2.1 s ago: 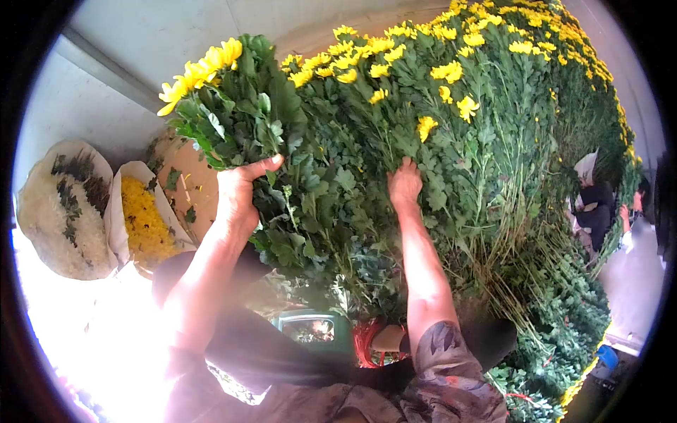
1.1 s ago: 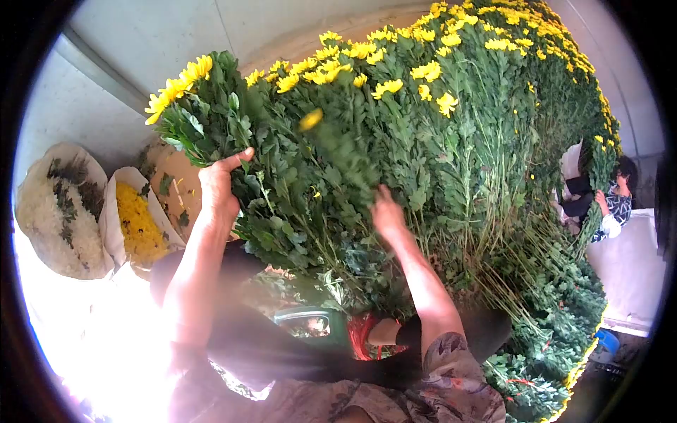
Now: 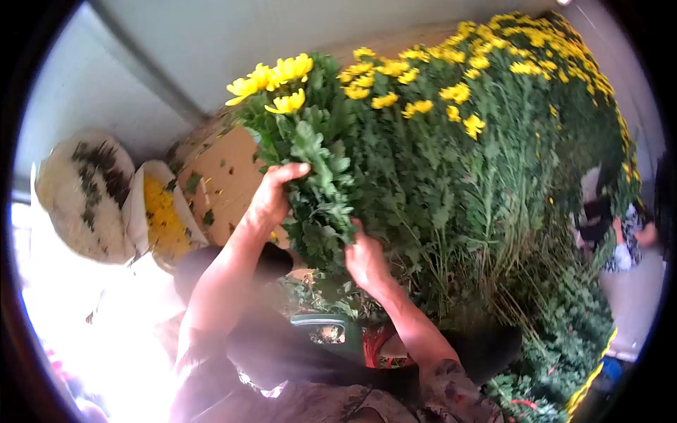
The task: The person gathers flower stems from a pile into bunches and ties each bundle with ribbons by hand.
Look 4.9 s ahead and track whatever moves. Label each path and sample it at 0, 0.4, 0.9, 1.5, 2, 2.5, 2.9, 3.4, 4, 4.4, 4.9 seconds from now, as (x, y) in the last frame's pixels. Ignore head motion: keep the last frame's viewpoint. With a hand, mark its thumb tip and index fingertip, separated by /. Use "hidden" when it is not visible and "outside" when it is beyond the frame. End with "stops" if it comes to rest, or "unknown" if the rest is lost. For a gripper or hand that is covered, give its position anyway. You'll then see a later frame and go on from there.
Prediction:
bunch of yellow chrysanthemums: (301, 153) (279, 132) (309, 138) (320, 139) (314, 140) (307, 142) (308, 141) (313, 140) (333, 139) (341, 137) (344, 136)
yellow chrysanthemum stem: hidden hidden (436, 197) (464, 167) (437, 194) (406, 182) hidden hidden hidden hidden hidden
yellow chrysanthemum stem: hidden hidden hidden hidden hidden hidden (407, 168) (381, 175) hidden hidden hidden
yellow chrysanthemum stem: hidden hidden hidden hidden hidden (443, 188) (443, 188) (443, 188) (436, 188) (410, 176) (410, 176)
yellow chrysanthemum stem: hidden hidden hidden hidden hidden hidden (484, 172) (484, 172) (484, 172) (484, 172) (463, 192)
left hand: (302, 166)/(314, 163) (297, 149)/(295, 142) (321, 157)/(313, 144) (333, 159)/(323, 147) (329, 158)/(324, 148) (320, 157)/(318, 149) (316, 157)/(316, 152) (322, 158)/(325, 156) (347, 159)/(338, 150) (354, 159)/(344, 147) (362, 159)/(345, 145)
right hand: (350, 249)/(350, 226) (430, 189)/(447, 178) (408, 201)/(416, 188) (461, 207)/(472, 198) (443, 215)/(447, 206) (424, 211)/(425, 208) (422, 198)/(428, 195) (399, 213)/(404, 203) (425, 194)/(431, 182) (464, 145)/(481, 140) (456, 177)/(466, 158)

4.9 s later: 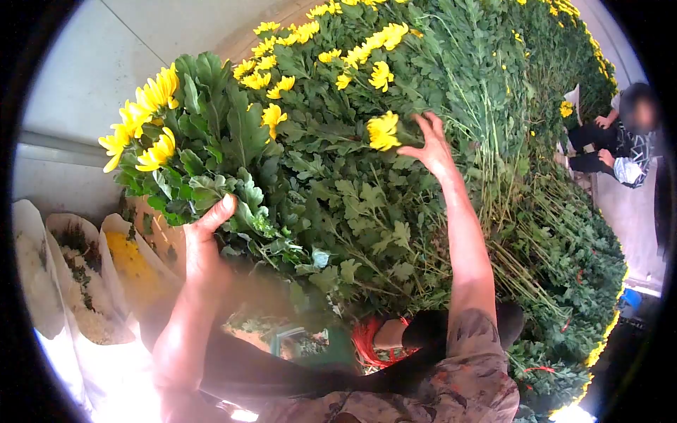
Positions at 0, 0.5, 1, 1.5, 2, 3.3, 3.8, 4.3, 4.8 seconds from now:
bunch of yellow chrysanthemums: (209, 171) (207, 177) (190, 185) (193, 207) (225, 174) (206, 158) (178, 186) (176, 204) (174, 206)
yellow chrysanthemum stem: (423, 159) (413, 180) (413, 180) (413, 180) hidden hidden hidden hidden hidden
yellow chrysanthemum stem: hidden (435, 109) (189, 161) (231, 217) hidden hidden hidden hidden hidden
yellow chrysanthemum stem: hidden hidden hidden hidden hidden (403, 130) (353, 94) (208, 196) (204, 217)
left hand: (232, 200)/(224, 174) (228, 201)/(226, 182) (192, 191)/(208, 178) (205, 219)/(217, 206) (217, 197)/(216, 172) (213, 205)/(203, 184) (191, 191)/(199, 185) (180, 204)/(184, 192) (165, 204)/(172, 195)
right hand: (409, 142)/(418, 115) (428, 110)/(432, 93) (169, 167)/(184, 86) (228, 242)/(240, 221) (270, 298)/(283, 248) (429, 139)/(436, 135) (382, 158)/(382, 146) (272, 263)/(242, 227) (267, 269)/(231, 244)

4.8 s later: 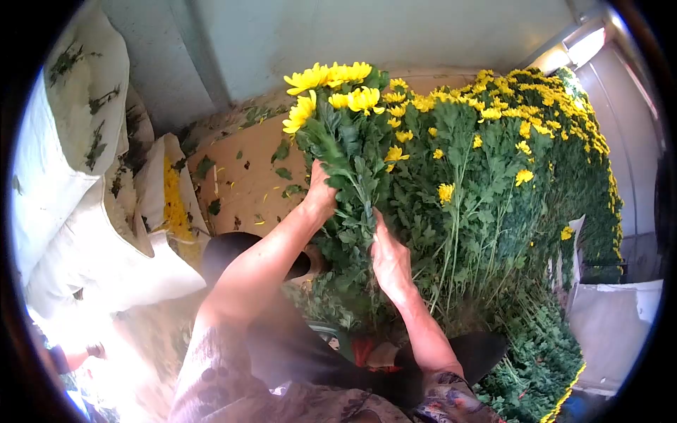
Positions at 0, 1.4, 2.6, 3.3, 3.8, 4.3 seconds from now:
bunch of yellow chrysanthemums: (347, 164) (328, 144) (332, 154) (316, 156) (327, 158) (323, 161)
yellow chrysanthemum stem: hidden hidden (448, 166) (411, 205) hidden hidden
left hand: (353, 158)/(352, 156) (317, 141)/(325, 138) (323, 146)/(328, 142) (306, 139)/(314, 139) (318, 143)/(323, 141) (312, 145)/(322, 146)
right hand: (379, 243)/(377, 211) (430, 223)/(432, 226) (460, 188)/(463, 192) (411, 231)/(424, 224) (391, 245)/(421, 217) (391, 229)/(420, 210)

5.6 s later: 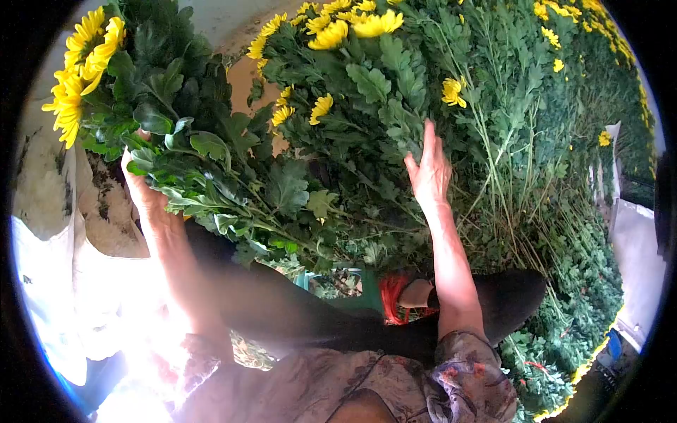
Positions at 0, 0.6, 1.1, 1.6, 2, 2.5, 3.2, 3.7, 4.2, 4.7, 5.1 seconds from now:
bunch of yellow chrysanthemums: (180, 137) (155, 155) (154, 159) (161, 143) (161, 119) (164, 120) (183, 107) (183, 109) (216, 117) hidden hidden
yellow chrysanthemum stem: (407, 116) (323, 166) (321, 177) hidden hidden hidden hidden hidden hidden hidden hidden
yellow chrysanthemum stem: hidden hidden hidden (329, 167) (308, 37) (184, 87) hidden hidden hidden hidden hidden
left hand: (136, 139)/(148, 127) (108, 181)/(124, 160) (112, 170)/(124, 155) (122, 157)/(141, 139) (142, 121)/(160, 106) (145, 111)/(162, 98) (161, 114)/(176, 89) (184, 109)/(192, 80) (213, 137)/(235, 80) unknown
right hand: (409, 159)/(432, 121) (352, 204)/(348, 167) (336, 190)/(334, 165) (334, 183)/(330, 158) (335, 108)/(353, 60) (234, 160)/(192, 117) (217, 137)/(222, 96) (221, 146)/(213, 86) (277, 155)/(248, 98) unknown

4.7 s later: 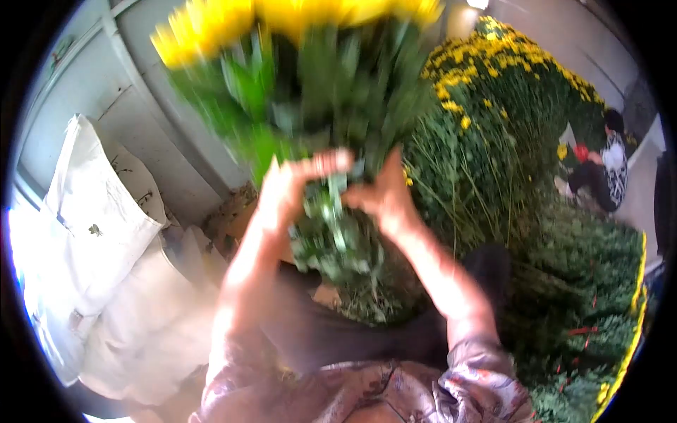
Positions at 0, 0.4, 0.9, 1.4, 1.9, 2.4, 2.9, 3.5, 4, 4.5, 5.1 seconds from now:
bunch of yellow chrysanthemums: (328, 143) (508, 144) (404, 257) (444, 271) (400, 257) (411, 240) (421, 257) (379, 209) (382, 225) (369, 232) (376, 226)
bundle of red ribbons: (422, 353) (422, 353) (422, 353) (422, 353) (422, 353) (422, 353) (422, 353) (438, 347) (485, 379) (455, 303) (474, 266)
left hand: (348, 161)/(340, 149) (529, 170)/(530, 106) (397, 270)/(419, 234) (407, 280)/(458, 233) (374, 282)/(407, 210) (388, 265)/(402, 211) (392, 295)/(403, 251) (362, 250)/(365, 242) (365, 255)/(367, 247) (360, 256)/(370, 227) (364, 251)/(371, 229)
right hand: (333, 200)/(367, 123) (450, 178)/(431, 149) (383, 298)/(372, 293) (506, 248)/(496, 226) (432, 281)/(446, 223) (394, 334)/(410, 296) (412, 268)/(405, 255) (425, 365)/(431, 343) (473, 354)/(480, 342) (488, 322)/(487, 316) (520, 288)/(511, 286)

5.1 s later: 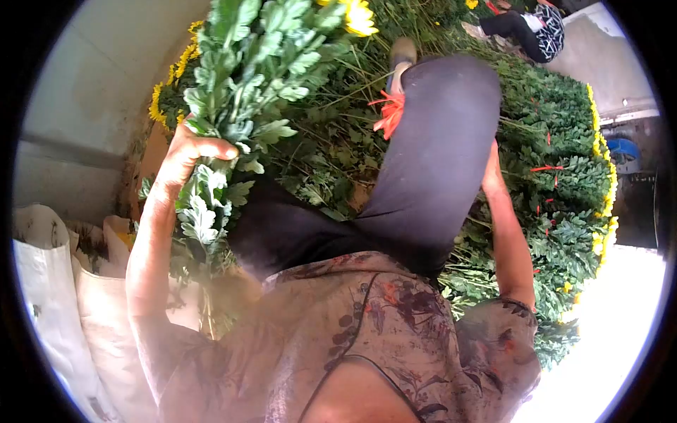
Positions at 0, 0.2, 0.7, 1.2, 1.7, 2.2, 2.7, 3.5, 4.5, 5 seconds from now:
bunch of yellow chrysanthemums: (235, 111) (234, 105) (230, 115) (244, 106) (245, 103) (314, 102) (288, 155) stops
bundle of red ribbons: (394, 114) (355, 161) (391, 137) (391, 137) (391, 137) (391, 137) hidden hidden hidden hidden
red ribbon: hidden hidden hidden (428, 116) (437, 67) (393, 147) (316, 124) stops
left hand: (231, 150)/(233, 119) (226, 150)/(231, 125) (213, 158)/(218, 128) (229, 152)/(230, 116) (218, 133)/(225, 141) (318, 120)/(324, 108) (315, 159)/(310, 120) (318, 139)/(314, 128) (303, 109)/(294, 107) (304, 113)/(290, 111)
right hand: (461, 126)/(448, 127) (442, 143)/(436, 132) (432, 150)/(423, 155) (425, 116)/(415, 115) (437, 87)/(435, 81) (361, 152)/(356, 144) (312, 96)/(307, 102) (325, 92)/(315, 98) (313, 111)/(304, 107) (315, 115)/(312, 113)

